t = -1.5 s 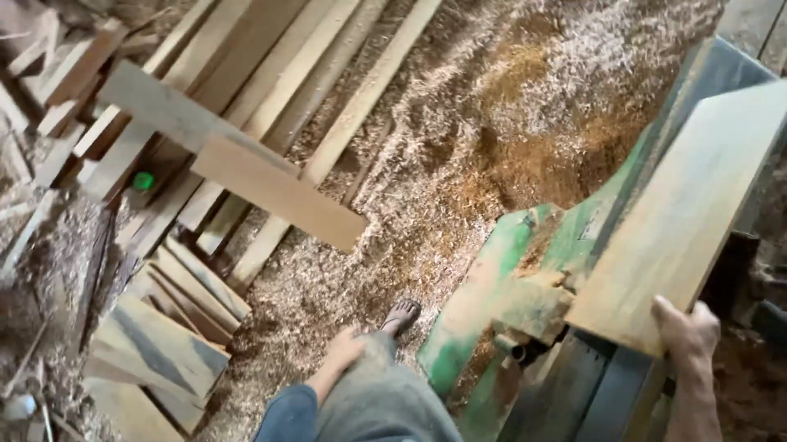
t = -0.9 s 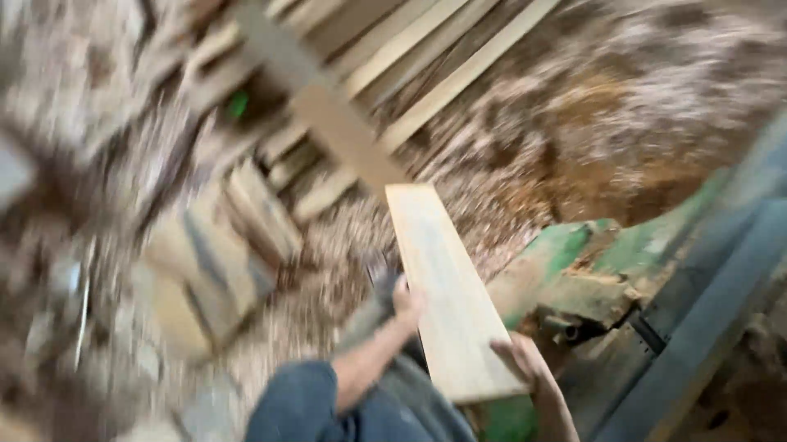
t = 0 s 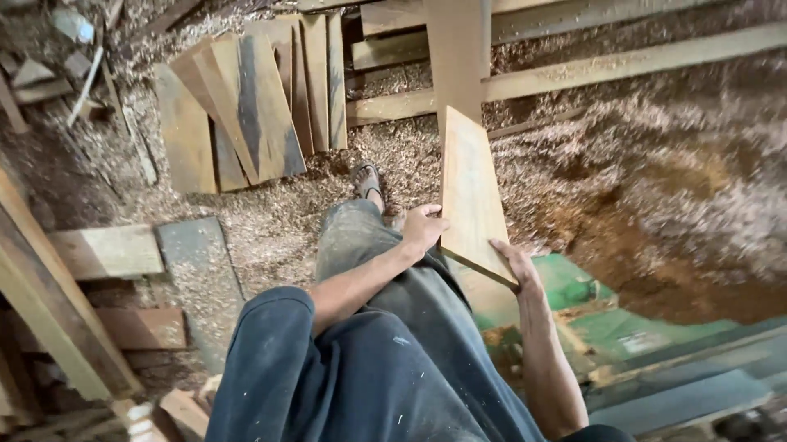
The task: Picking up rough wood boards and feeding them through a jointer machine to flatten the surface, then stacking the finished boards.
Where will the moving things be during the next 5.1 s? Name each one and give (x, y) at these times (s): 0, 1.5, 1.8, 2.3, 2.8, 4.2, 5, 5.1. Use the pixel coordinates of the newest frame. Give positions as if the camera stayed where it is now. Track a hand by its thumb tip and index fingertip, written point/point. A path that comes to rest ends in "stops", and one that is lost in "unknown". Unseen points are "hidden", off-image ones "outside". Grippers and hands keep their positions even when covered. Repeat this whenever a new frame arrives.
pale board with bluish streak: (471, 196) (445, 128) (461, 77) outside outside hidden hidden hidden
tan orange board: (457, 55) (457, 55) (457, 55) (457, 55) (457, 55) (457, 55) (365, 15) outside
left hand: (448, 222)/(440, 208) (441, 182)/(411, 166) (456, 142)/(424, 129) (460, 74)/(420, 66) outside outside outside outside
right hand: (492, 240)/(494, 247) (475, 190)/(483, 194) (493, 153)/(502, 154) (495, 90)/(505, 91) outside (404, 32)/(402, 38) outside/(378, 20) outside

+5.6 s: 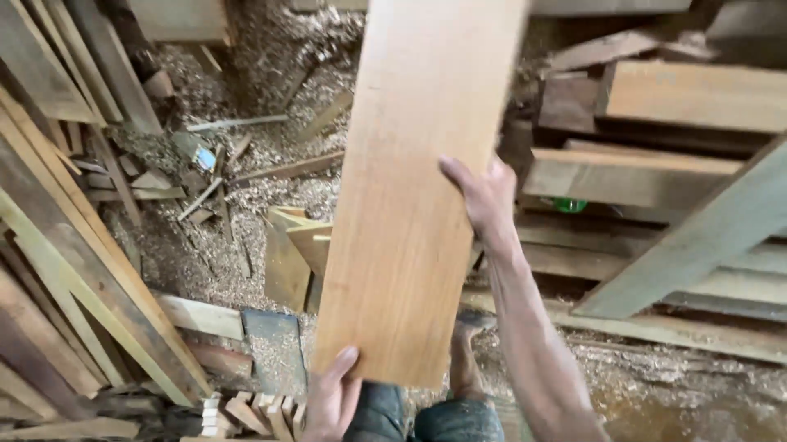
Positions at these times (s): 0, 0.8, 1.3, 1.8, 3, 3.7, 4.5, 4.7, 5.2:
tan orange board: (412, 184) (429, 33) (414, 76) (414, 76) (414, 76) (414, 76) hidden hidden hidden
grey board with reddish marks: (689, 233) (689, 233) (689, 233) (690, 262) (346, 127) outside outside stops
left hand: (354, 353)/(346, 325) (378, 100)/(372, 115) (477, 276)/(476, 252) (489, 269)/(486, 246) (282, 372)/(302, 375) (396, 145)/(361, 153) outside outside outside
right hand: (447, 161)/(454, 156) (518, 143)/(520, 143) (611, 263)/(601, 272) (665, 268)/(652, 267) (450, 94)/(465, 85) (510, 2)/outside outside outside outside

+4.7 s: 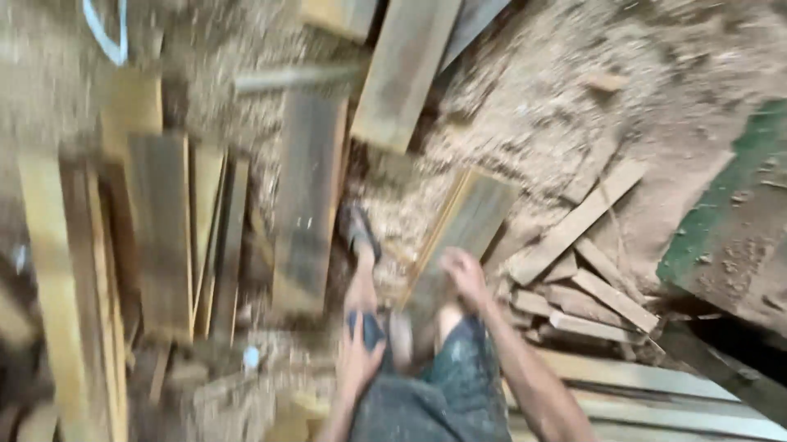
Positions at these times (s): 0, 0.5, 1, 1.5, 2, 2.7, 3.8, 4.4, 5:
rough grey-brown board with orange edge: (403, 68) (403, 68) (479, 60) (458, 173) (484, 213) outside outside outside outside
left hand: (385, 354)/(360, 320) (388, 325)/(361, 305) (419, 220)/(396, 209) (410, 174)/(390, 167) (464, 154)/(460, 163) outside outside outside outside
right hand: (445, 270)/(445, 263) (409, 163)/(424, 164) (475, 189)/(484, 183) (470, 313)/(480, 306) (493, 376)/(495, 377) outside outside outside outside

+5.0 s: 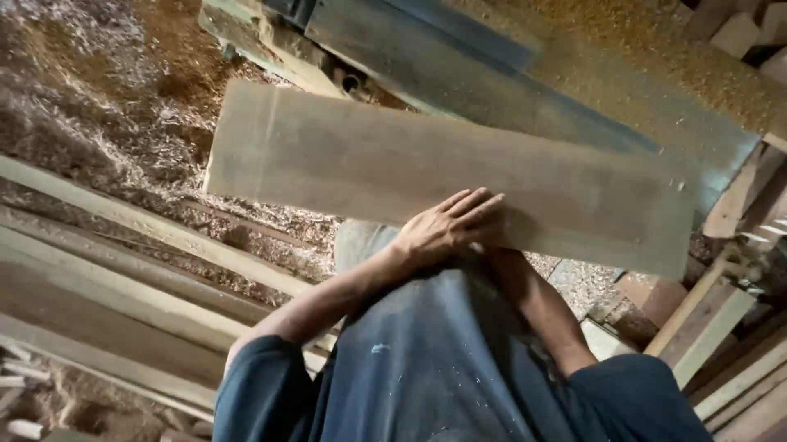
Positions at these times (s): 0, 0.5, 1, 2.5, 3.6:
rough grey-brown board with orange edge: (449, 176) (551, 71) (648, 55) (531, 23) outside
left hand: (482, 254)/(500, 219) (670, 91)/(670, 90) (562, 177)/(552, 151) outside (380, 169)/(372, 187)
right hand: (462, 172)/(451, 173) (614, 146)/(616, 131) (718, 112)/(751, 75) (615, 66)/(651, 43) outside

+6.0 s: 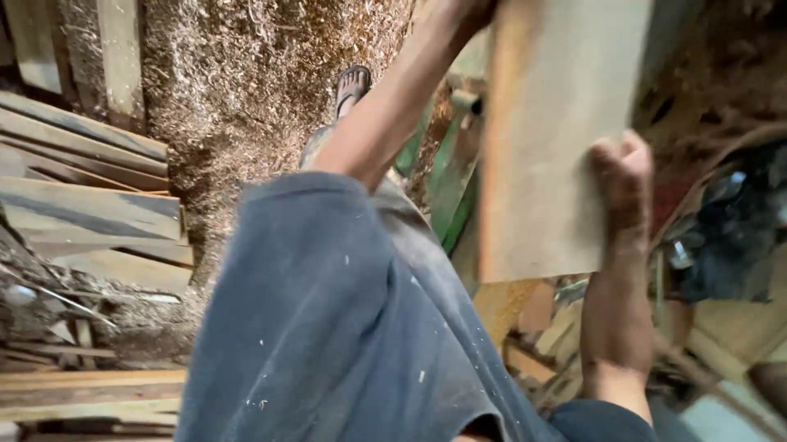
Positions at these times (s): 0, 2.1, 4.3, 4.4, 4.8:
rough grey-brown board with orange edge: (559, 129) (571, 211) (644, 8) outside outside
right hand: (598, 152)/(595, 150) (567, 217)/(583, 230) outside outside (580, 65)/(577, 60)

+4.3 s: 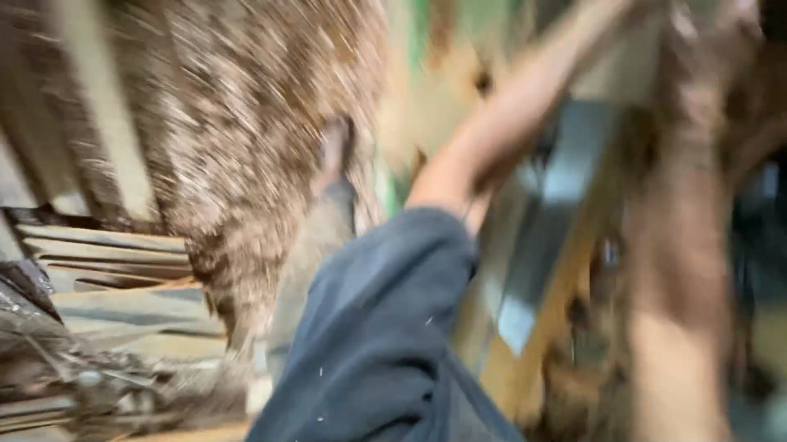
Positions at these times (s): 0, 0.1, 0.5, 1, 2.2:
rough grey-brown board with orange edge: (621, 61) outside (475, 125) (250, 276) outside
right hand: (705, 2)/outside outside (528, 215)/(530, 194) (308, 296)/(312, 297) outside

